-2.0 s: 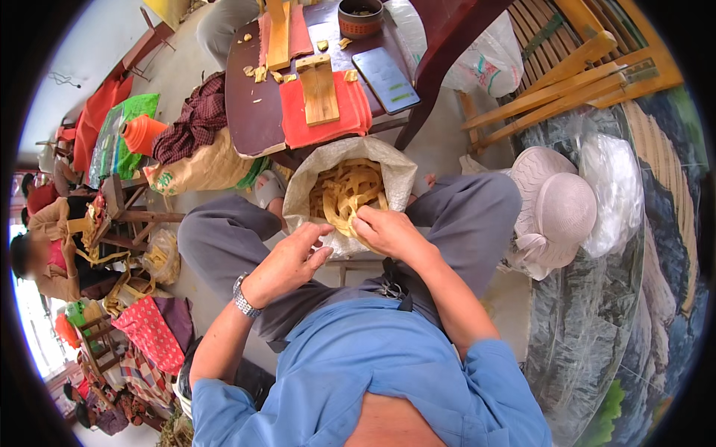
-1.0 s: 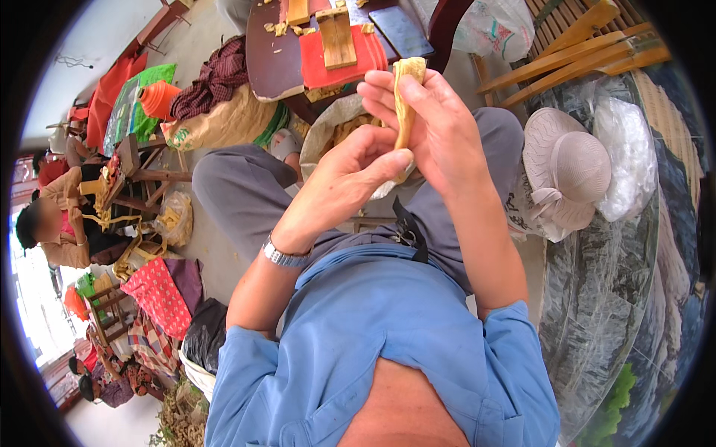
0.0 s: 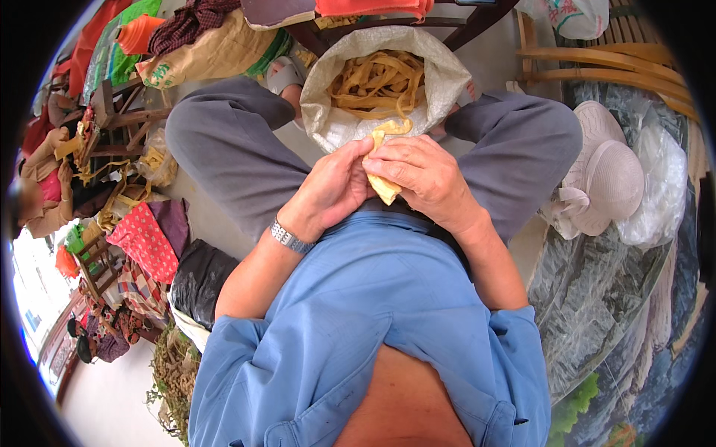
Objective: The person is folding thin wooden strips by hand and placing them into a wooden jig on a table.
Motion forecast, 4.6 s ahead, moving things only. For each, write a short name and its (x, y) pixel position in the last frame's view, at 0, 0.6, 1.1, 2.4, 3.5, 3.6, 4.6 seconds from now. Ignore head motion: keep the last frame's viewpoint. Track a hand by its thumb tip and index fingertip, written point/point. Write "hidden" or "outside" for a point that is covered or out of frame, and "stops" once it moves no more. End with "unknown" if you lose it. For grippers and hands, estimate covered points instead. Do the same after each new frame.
left hand: (366, 142)/(392, 146) (390, 158)/(394, 154) (397, 190)/(399, 181) (345, 112)/(370, 103) (380, 199)/(380, 194) (382, 194)/(383, 187) (363, 169)/(379, 149)
right hand: (383, 177)/(375, 164) (359, 214)/(361, 198) (386, 156)/(393, 160) (396, 168)/(398, 140) (372, 168)/(385, 158) (376, 162)/(385, 157) (378, 175)/(376, 161)

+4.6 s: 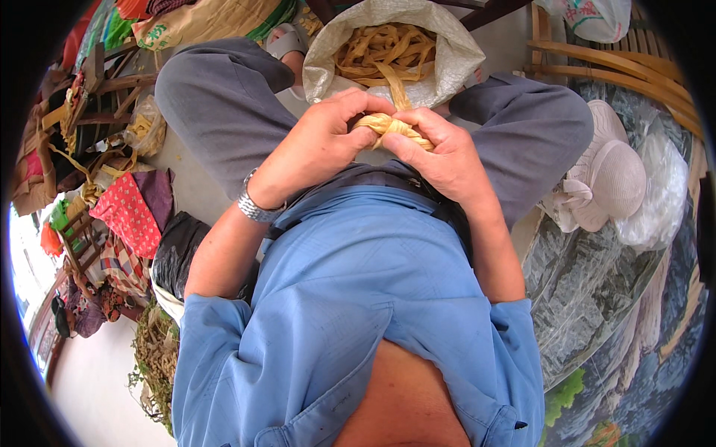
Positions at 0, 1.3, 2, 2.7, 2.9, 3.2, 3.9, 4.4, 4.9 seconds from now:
long pale yellow strip: (392, 125) (387, 108) (381, 126) (402, 109) (411, 115) (438, 143) (402, 160) (386, 145) (384, 164)
left hand: (373, 133)/(392, 114) (369, 111)/(368, 112) (352, 114)/(355, 121) (376, 169)/(387, 148) (393, 171)/(389, 161) (403, 219)/(382, 208) (390, 183)/(376, 162) (366, 161)/(369, 119) (364, 176)/(355, 162)
right hand: (391, 139)/(387, 127) (390, 127)/(392, 120) (398, 138)/(400, 142) (383, 160)/(397, 158) (398, 167)/(413, 161) (416, 218)/(431, 220) (411, 178)/(421, 167) (403, 160)/(422, 156) (395, 185)/(417, 175)

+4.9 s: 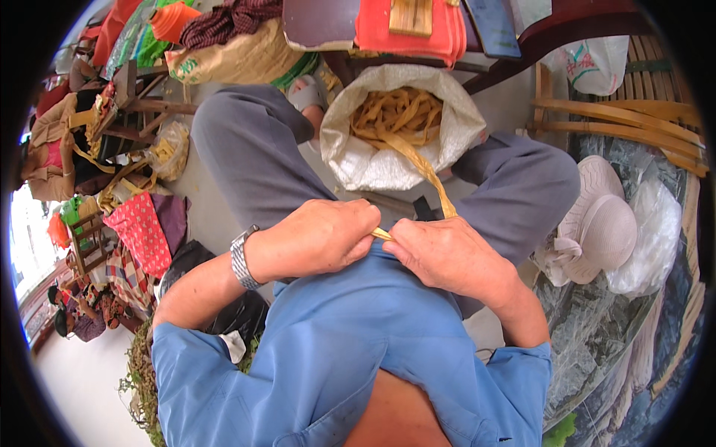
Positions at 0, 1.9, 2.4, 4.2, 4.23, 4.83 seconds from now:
long pale yellow strip: (386, 234) (630, 152) (390, 196) (402, 209) (402, 208) (407, 202)
left hand: (368, 242)/(361, 229) (403, 182)/(415, 222) (398, 174)/(415, 180) (389, 216)/(403, 199) (391, 215)/(402, 199) (403, 212)/(402, 196)
right hand: (393, 253)/(413, 245) (680, 172)/(660, 117) (364, 265)/(352, 257) (397, 214)/(406, 215) (396, 215)/(408, 211) (419, 197)/(410, 209)

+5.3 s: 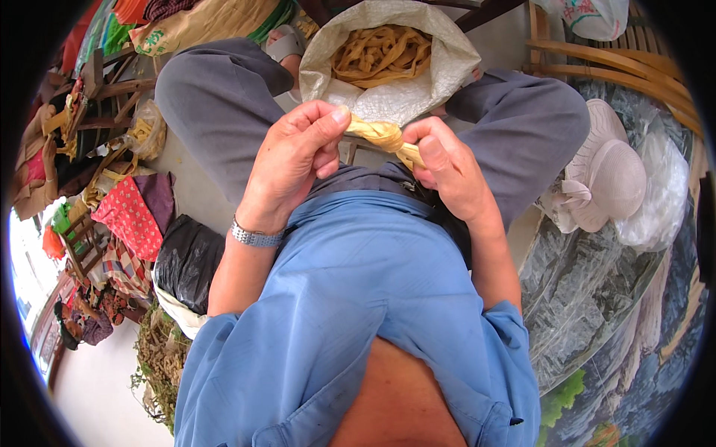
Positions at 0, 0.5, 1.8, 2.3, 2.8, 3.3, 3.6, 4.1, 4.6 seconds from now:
long pale yellow strip: (386, 136) hidden (379, 53) outside (405, 7) (346, 201) (356, 201) (382, 161) (384, 148)
left hand: (341, 109)/(345, 122) (383, 175)/(393, 145) (352, 50)/(360, 42) outside outside (385, 122)/(412, 155) (390, 139)/(409, 135) (380, 195)/(378, 191) (360, 139)/(393, 111)
right hand: (416, 138)/(406, 143) (378, 158)/(382, 146) (414, 74)/(414, 63) outside (417, 19)/(414, 2) (361, 201)/(347, 190) (351, 223)/(347, 205) (380, 150)/(388, 151) (395, 123)/(376, 137)

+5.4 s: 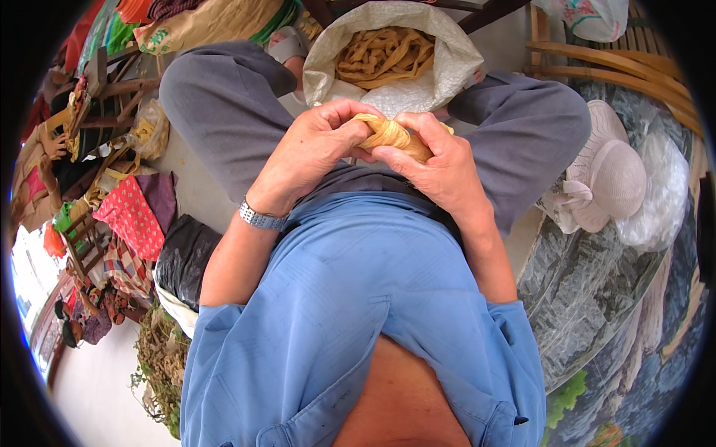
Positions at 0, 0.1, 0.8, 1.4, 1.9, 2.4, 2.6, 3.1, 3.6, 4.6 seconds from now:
long pale yellow strip: (389, 134) (388, 135) (374, 142) (378, 137) (377, 143) (378, 163) (374, 151) (376, 158) (396, 121) (389, 180)
left hand: (366, 128)/(383, 118) (367, 127)/(385, 117) (366, 138)/(362, 130) (360, 132)/(360, 133) (361, 148)/(365, 138) (362, 158)/(368, 144) (359, 156)/(365, 138) (359, 181)/(365, 159) (376, 154)/(385, 172) (371, 167)/(362, 189)
right hand: (385, 149)/(396, 125) (386, 154)/(390, 130) (390, 155)/(373, 143) (390, 147)/(381, 131) (384, 158)/(368, 146) (386, 173)/(370, 168) (384, 167)/(365, 157) (399, 155)/(390, 144) (412, 134)/(404, 89) (392, 195)/(423, 178)

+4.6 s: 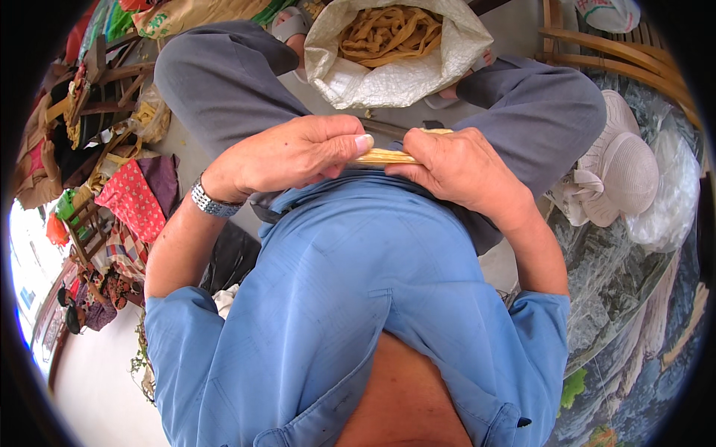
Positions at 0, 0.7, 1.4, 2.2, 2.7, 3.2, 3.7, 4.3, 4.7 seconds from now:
long pale yellow strip: (389, 156) (401, 104) (378, 121) (387, 106) (380, 125) (400, 157) (465, 95) (388, 195) (398, 139)
left hand: (370, 142)/(360, 166) (381, 134)/(394, 123) (371, 114)/(391, 107) (372, 119)/(378, 102) (369, 135)/(381, 118) (367, 187)/(357, 184) (397, 180)/(381, 205) (366, 215)/(331, 218) (370, 149)/(379, 153)
right hand: (393, 173)/(427, 156) (402, 137)/(382, 103) (388, 123)/(380, 105) (387, 117)/(397, 104) (376, 148)/(389, 120) (435, 144)/(422, 135) (416, 162)/(407, 154) (403, 209)/(429, 196) (414, 162)/(418, 126)

